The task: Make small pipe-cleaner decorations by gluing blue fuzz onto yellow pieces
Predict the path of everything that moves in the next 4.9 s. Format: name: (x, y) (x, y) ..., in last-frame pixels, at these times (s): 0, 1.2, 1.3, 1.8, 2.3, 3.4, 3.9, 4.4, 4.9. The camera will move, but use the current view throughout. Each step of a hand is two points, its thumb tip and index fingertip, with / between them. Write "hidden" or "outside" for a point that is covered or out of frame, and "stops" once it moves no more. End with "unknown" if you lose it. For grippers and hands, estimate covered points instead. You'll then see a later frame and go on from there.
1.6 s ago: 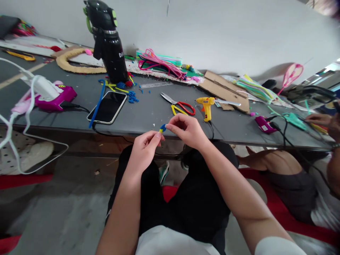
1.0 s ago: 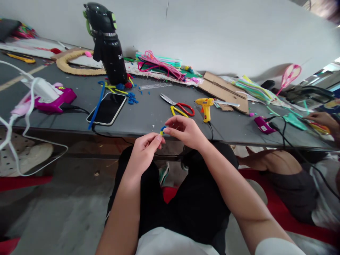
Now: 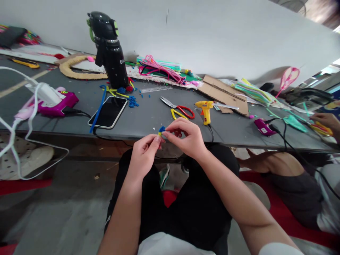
yellow pipe cleaner with blue fuzzy tip: (160, 133) (161, 135) (162, 135) (161, 135) (160, 135) (153, 147) (149, 144) (143, 145) (143, 146)
yellow hot glue gun: (205, 107) (205, 107) (205, 107) (205, 107) (205, 107) (205, 107) (198, 104) (178, 127) (177, 130)
left hand: (161, 138)/(165, 140) (162, 138)/(166, 144) (163, 138)/(167, 143) (162, 139)/(167, 145) (161, 138)/(167, 143) (158, 136)/(162, 137) (153, 133)/(157, 134) (148, 133)/(152, 138) (148, 133)/(152, 138)
right hand: (164, 134)/(165, 132) (163, 135)/(161, 133) (164, 135)/(162, 133) (164, 134)/(162, 135) (164, 132)/(162, 134) (206, 121)/(216, 127) (191, 111)/(191, 114) (173, 137)/(175, 138) (173, 140)/(174, 140)

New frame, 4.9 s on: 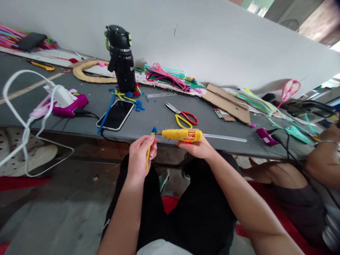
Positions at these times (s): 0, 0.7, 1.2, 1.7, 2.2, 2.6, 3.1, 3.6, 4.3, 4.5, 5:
yellow pipe cleaner with blue fuzzy tip: (149, 149) (148, 149) (148, 150) (154, 150) (154, 150) (152, 149) (142, 147) (136, 148) (150, 146) (158, 148) (158, 151)
yellow hot glue gun: (184, 135) (183, 135) (184, 135) (186, 133) (212, 108) (209, 114) stops
small blue fuzz piece: hidden hidden hidden hidden hidden hidden hidden (137, 109) (156, 133) (159, 139) (161, 141)
left hand: (155, 137)/(158, 142) (155, 137)/(158, 142) (155, 137)/(158, 141) (158, 139)/(162, 141) (158, 140)/(163, 142) (155, 139)/(159, 142) (144, 136)/(149, 139) (138, 136)/(143, 140) (151, 136)/(154, 137) (160, 138)/(161, 143) (160, 139)/(160, 147)
right hand: (178, 145)/(179, 145) (178, 145)/(180, 146) (179, 145)/(182, 146) (180, 143)/(185, 144) (203, 109)/(205, 111) (204, 124)/(208, 124) (147, 112)/(147, 111) (139, 108)/(139, 110) (158, 135)/(157, 135) (161, 140)/(162, 140) (164, 141)/(165, 143)

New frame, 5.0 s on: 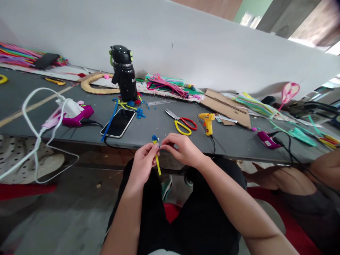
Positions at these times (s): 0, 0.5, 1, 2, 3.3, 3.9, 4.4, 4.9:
yellow pipe cleaner with blue fuzzy tip: (157, 157) (155, 156) (155, 157) (152, 162) (152, 162) (151, 163) (149, 162) (143, 163)
left hand: (159, 145)/(159, 153) (157, 144)/(157, 152) (157, 146)/(158, 152) (160, 150)/(160, 157) (160, 150)/(159, 159) (160, 152)/(159, 161) (157, 151)/(155, 161) (150, 152)/(146, 163)
right hand: (163, 147)/(163, 149) (161, 148)/(160, 146) (158, 146)/(159, 150) (164, 145)/(165, 145) (166, 141)/(164, 138) (162, 147)/(159, 142) (169, 133)/(172, 141) (180, 127)/(183, 127)

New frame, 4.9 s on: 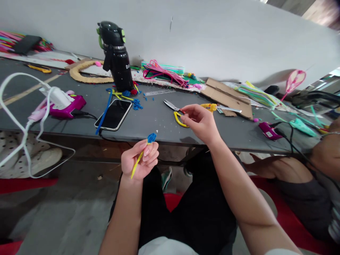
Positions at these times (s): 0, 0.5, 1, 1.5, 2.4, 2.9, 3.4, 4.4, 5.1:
yellow pipe cleaner with blue fuzzy tip: (141, 156) (146, 156) (147, 156) (148, 156) (148, 153) stops
yellow hot glue gun: (210, 108) (210, 108) (210, 108) (210, 108) (210, 108) (204, 105) (182, 134) (180, 137) (180, 137)
left hand: (147, 144)/(144, 156) (155, 143)/(153, 153) (156, 143)/(154, 154) (158, 144)/(157, 154) (156, 141)/(158, 147) (155, 140)/(157, 147) stops
right hand: (181, 117)/(184, 117) (156, 138)/(156, 139) (161, 129)/(157, 139) (159, 132)/(156, 138) (208, 124)/(218, 131) (197, 111)/(196, 115) (179, 146)/(181, 150) (177, 148)/(180, 152) (177, 148)/(180, 152)

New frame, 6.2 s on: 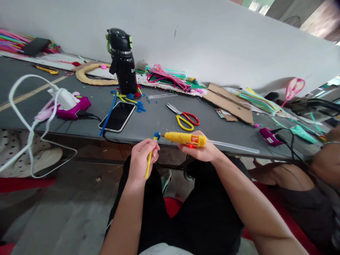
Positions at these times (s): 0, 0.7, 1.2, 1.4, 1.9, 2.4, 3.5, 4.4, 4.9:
yellow pipe cleaner with blue fuzzy tip: (150, 155) (148, 156) (142, 155) (141, 156) (132, 154) (144, 152) (158, 153) (157, 154) (156, 157)
yellow hot glue gun: (187, 140) (212, 111) stops
small blue fuzz piece: hidden hidden hidden hidden hidden (156, 130) (162, 142) stops
left hand: (157, 142)/(158, 150) (154, 143)/(156, 151) (148, 141)/(150, 150) (146, 141)/(149, 150) (137, 141)/(139, 149) (147, 138)/(152, 146) (162, 142)/(162, 150) (159, 142)/(161, 150) (159, 145)/(164, 151)
right hand: (181, 149)/(184, 153) (202, 113)/(207, 117) (205, 128)/(212, 131) (171, 113)/(173, 115) (156, 101)/(156, 100) (158, 131)/(156, 128) (164, 143)/(162, 144) (164, 141)/(165, 143) (167, 141)/(166, 143)

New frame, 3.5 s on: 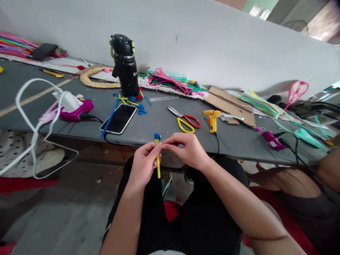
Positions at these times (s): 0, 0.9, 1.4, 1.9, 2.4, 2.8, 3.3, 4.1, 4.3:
yellow pipe cleaner with blue fuzzy tip: (158, 156) (157, 158) (156, 160) (155, 161) stops
left hand: (162, 145)/(162, 153) (159, 145)/(161, 153) (159, 148)/(164, 154) (161, 149)/(162, 158) stops
right hand: (163, 147)/(162, 147) (164, 145)/(165, 146) (167, 144)/(166, 146) (166, 145)/(166, 145) (166, 145)/(167, 145) (170, 140)/(169, 140) (167, 147)/(166, 145) stops

